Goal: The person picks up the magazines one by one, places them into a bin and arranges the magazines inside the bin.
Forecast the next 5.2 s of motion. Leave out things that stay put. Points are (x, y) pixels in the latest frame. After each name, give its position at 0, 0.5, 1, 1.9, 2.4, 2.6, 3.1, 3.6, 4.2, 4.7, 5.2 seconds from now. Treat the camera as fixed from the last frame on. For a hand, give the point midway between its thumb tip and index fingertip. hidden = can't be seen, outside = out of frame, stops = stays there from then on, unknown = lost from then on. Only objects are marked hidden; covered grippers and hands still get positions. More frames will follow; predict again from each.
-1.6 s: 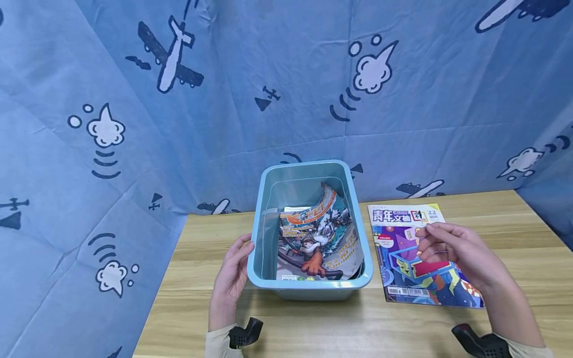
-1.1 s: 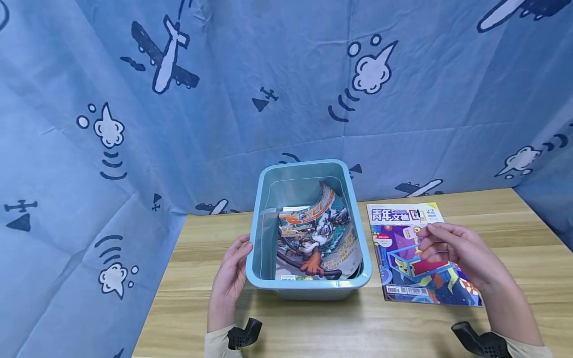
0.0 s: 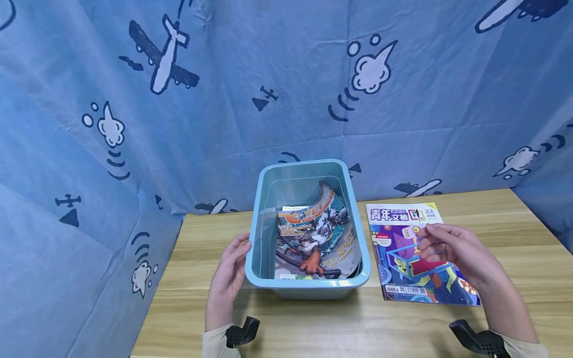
right hand: (432, 231) (432, 230) (431, 232) (432, 236) (440, 237) (443, 237) (451, 235) (458, 235) (463, 235) (467, 236) (476, 238)

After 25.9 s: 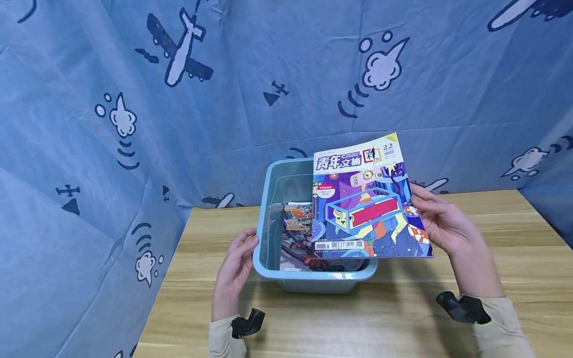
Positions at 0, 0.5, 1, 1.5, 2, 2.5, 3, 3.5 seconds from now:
purple illustrated magazine: (362, 199) (355, 197) (350, 197) (344, 199) (341, 201) (337, 202) (335, 204) (331, 204)
right hand: (416, 191) (409, 189) (403, 188) (399, 189) (394, 190) (390, 190) (387, 190) (382, 190)

